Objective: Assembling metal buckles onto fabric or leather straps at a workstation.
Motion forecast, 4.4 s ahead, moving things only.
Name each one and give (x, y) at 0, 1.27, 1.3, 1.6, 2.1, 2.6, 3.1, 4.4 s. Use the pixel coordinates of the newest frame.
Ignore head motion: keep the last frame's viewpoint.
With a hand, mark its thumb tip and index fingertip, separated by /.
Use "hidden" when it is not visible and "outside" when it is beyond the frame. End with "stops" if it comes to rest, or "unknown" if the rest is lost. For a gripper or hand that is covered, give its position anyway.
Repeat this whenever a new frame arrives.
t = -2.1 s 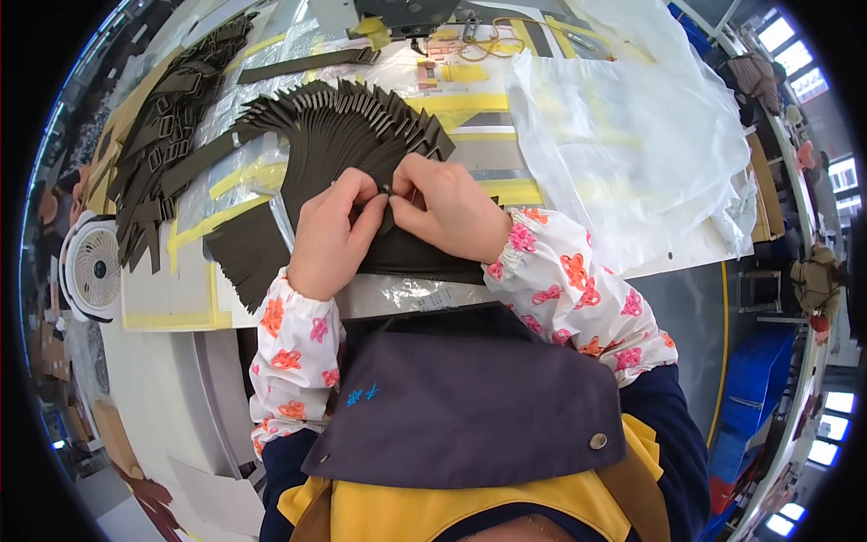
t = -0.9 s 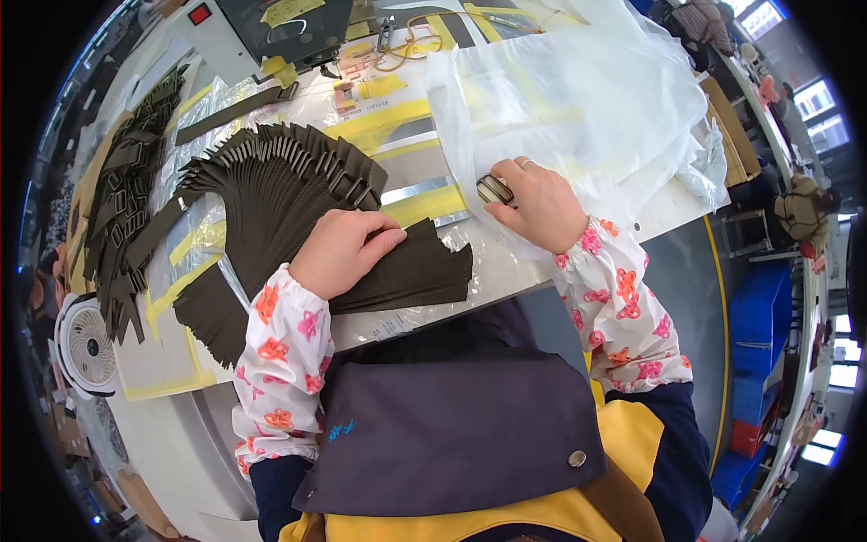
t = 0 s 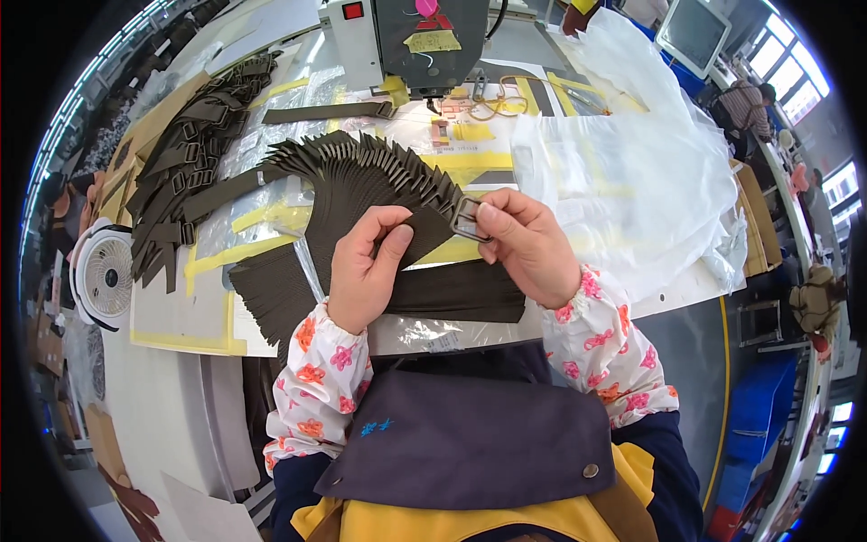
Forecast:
metal slider buckle: (470, 220) (413, 251) (413, 251) (401, 249) (460, 240) (448, 237) hidden hidden
metal slider buckle: hidden hidden hidden hidden (573, 277) (606, 239) (470, 246) (424, 243)
olive webbing strap: (423, 230) (406, 264) (407, 264) (400, 265) (454, 244) (445, 238) hidden hidden
olive webbing strap: hidden hidden hidden hidden hidden (490, 261) (435, 301) (425, 262)
left hand: (408, 229)/(408, 219) (397, 262)/(386, 255) (397, 262)/(386, 255) (402, 254)/(395, 236) (453, 255)/(454, 244) (462, 266)/(459, 262) (436, 248)/(437, 262) (424, 266)/(423, 251)
right hand: (484, 208)/(473, 216) (421, 252)/(427, 249) (421, 253)/(428, 248) (418, 257)/(427, 249) (589, 259)/(595, 253) (595, 253)/(599, 242) (498, 243)/(483, 239) (428, 231)/(435, 232)

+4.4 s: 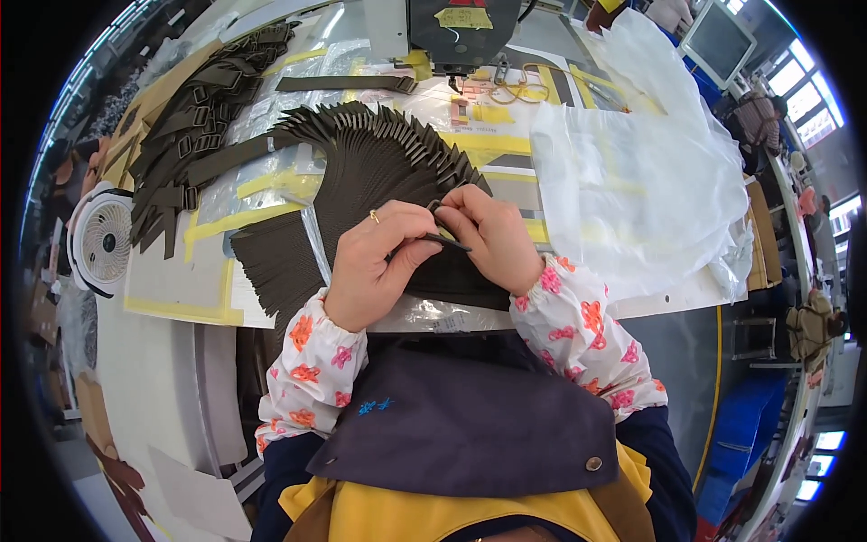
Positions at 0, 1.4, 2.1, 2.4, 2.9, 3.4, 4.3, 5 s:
metal slider buckle: (439, 221) (459, 221) (473, 221) (473, 221) (473, 221) hidden hidden hidden
metal slider buckle: hidden hidden (534, 176) (545, 176) (545, 161) (535, 165) (492, 222) (435, 252)
olive webbing strap: (440, 240) (476, 212) (481, 215) (481, 215) (481, 215) hidden hidden hidden
olive webbing strap: hidden hidden hidden hidden (501, 248) (486, 225) (484, 266) (456, 250)
left hand: (436, 245)/(435, 229) (439, 230)/(437, 207) (451, 247)/(454, 234) (456, 256)/(460, 245) (478, 250)/(472, 236) (474, 229)/(466, 227) (480, 232)/(471, 222) (444, 202)/(445, 212)
right hand: (440, 209)/(447, 211) (512, 198)/(515, 190) (536, 154)/(539, 152) (539, 171)/(550, 159) (544, 168)/(547, 159) (554, 182)/(539, 169) (497, 225)/(495, 215) (454, 229)/(443, 239)

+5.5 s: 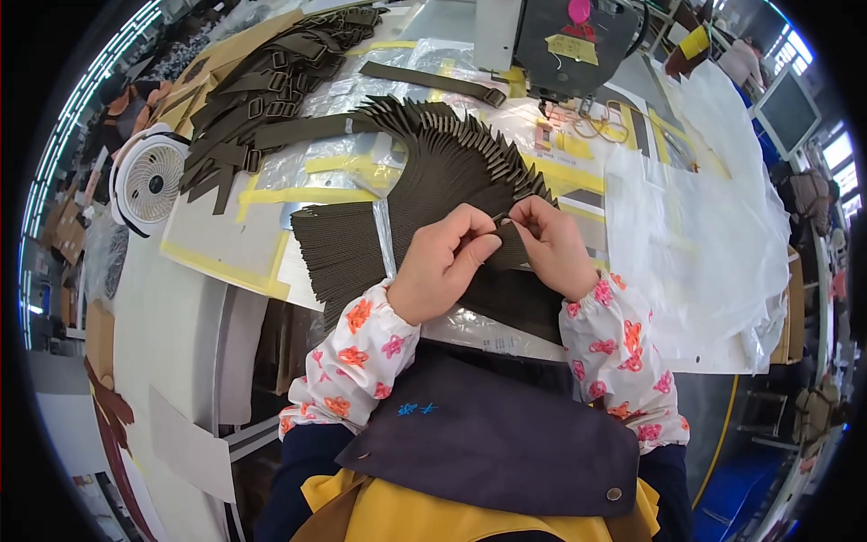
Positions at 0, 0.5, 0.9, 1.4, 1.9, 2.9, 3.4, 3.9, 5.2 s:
metal slider buckle: (503, 226) (498, 250) (528, 252) (537, 241) hidden hidden hidden hidden hidden
metal slider buckle: hidden hidden hidden (609, 189) (626, 184) (548, 250) (524, 237) (529, 255) hidden
olive webbing strap: (508, 247) (493, 262) (537, 244) (547, 233) hidden hidden hidden hidden hidden
olive webbing strap: hidden hidden hidden hidden hidden (557, 254) (515, 256) (517, 261) hidden
white tissue paper sheet: (688, 251) (688, 251) (688, 251) (688, 251) (688, 251) (688, 251) (688, 251) (688, 251) (679, 296)
left hand: (493, 246)/(490, 241) (496, 255)/(491, 243) (521, 266)/(518, 252) (505, 256)/(509, 237) (563, 295)/(547, 290) (549, 250)/(553, 236) (508, 245)/(500, 237) (523, 263)/(517, 244) (620, 266)/(640, 257)
right hand: (508, 226)/(515, 225) (512, 261)/(518, 252) (653, 214)/(654, 202) (607, 193)/(620, 189) (631, 179)/(633, 180) (548, 245)/(545, 237) (521, 238)/(530, 243) (538, 258)/(541, 252) (703, 251)/(678, 205)

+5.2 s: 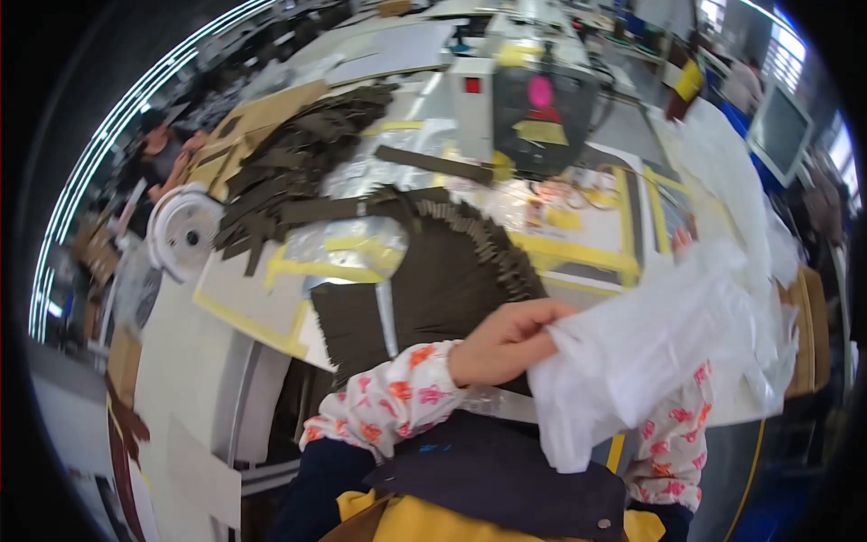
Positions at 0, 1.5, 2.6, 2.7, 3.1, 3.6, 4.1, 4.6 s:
white tissue paper sheet: (637, 352) (714, 179) (721, 187) stops
white tissue paper buckle wrapper: hidden hidden (760, 286) (765, 284) (756, 254) (600, 301) stops
left hand: (562, 336)/(584, 325) (428, 142)/(388, 99) (384, 319)/(404, 299) (384, 317)/(404, 297) (557, 385)/(583, 370) (593, 267)/(595, 255) (604, 283)/(602, 261) (564, 262)/(554, 261)
right hand: (662, 304)/(641, 259) (734, 196)/(731, 186) (762, 316)/(774, 307) (773, 304)/(785, 295) (784, 278)/(798, 252) (616, 356)/(625, 328) (596, 298)/(592, 277) (650, 331)/(649, 325)

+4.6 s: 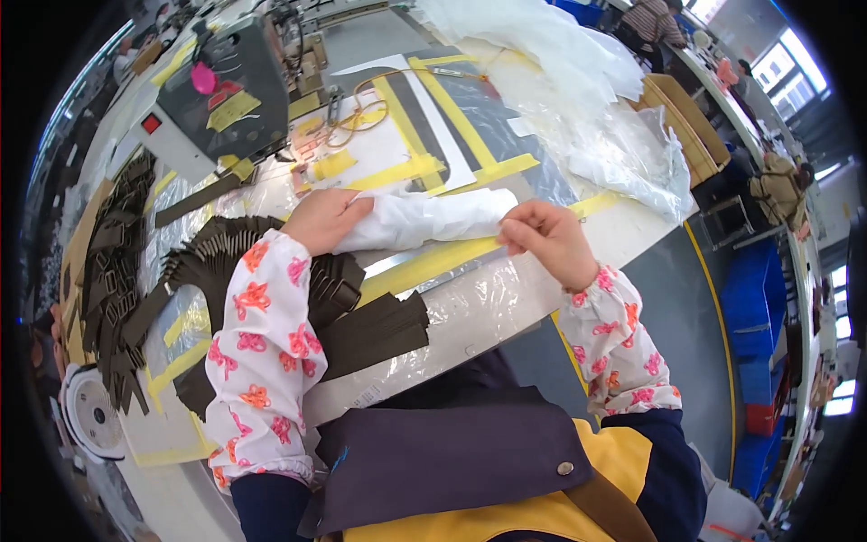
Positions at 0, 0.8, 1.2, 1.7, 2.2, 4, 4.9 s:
white tissue paper buckle wrapper: (427, 218) (412, 212) (447, 221) (424, 206) (447, 219) (481, 158) (488, 155)
left hand: (369, 206)/(363, 209) (375, 193)/(373, 178) (425, 228)/(451, 201) (416, 188)/(407, 174) (450, 202)/(449, 193) (455, 191)/(464, 157) (415, 181)/(443, 162)
right hand: (504, 224)/(500, 218) (448, 144)/(452, 141) (465, 199)/(473, 198) (440, 223)/(448, 208) (467, 208)/(473, 202) (498, 134)/(491, 142) (530, 117)/(537, 117)

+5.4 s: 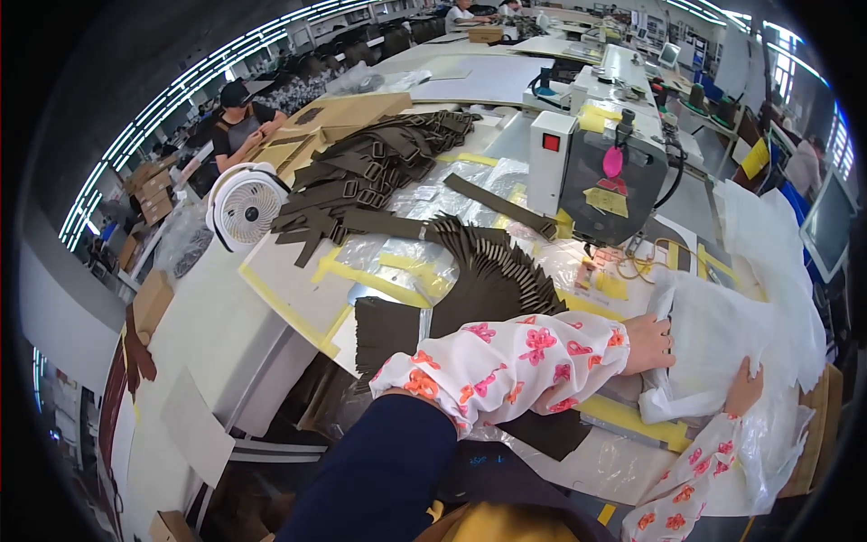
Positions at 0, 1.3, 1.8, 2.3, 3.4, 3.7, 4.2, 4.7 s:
metal slider buckle: hidden (628, 402) (628, 402) (615, 387) (590, 375) (538, 369) (515, 355) (522, 361)
olive webbing strap: hidden (560, 404) (560, 404) hidden (555, 379) (550, 381) (505, 367) (520, 366)
white tissue paper buckle wrapper: (704, 346) (679, 368) stops
left hand: (645, 363)/(659, 361) (534, 414)/(551, 397) (526, 398)/(538, 388) (550, 399)/(552, 383) (546, 368)/(551, 363) (538, 361)/(546, 355) (500, 358)/(496, 352) (517, 361)/(524, 342)
right hand: (748, 358)/(755, 358) (772, 353)/(789, 354) (678, 363)/(688, 363) (617, 396)/(626, 394) (602, 381)/(598, 368) (558, 370)/(552, 366) (522, 355)/(526, 359) (538, 360)/(543, 359)

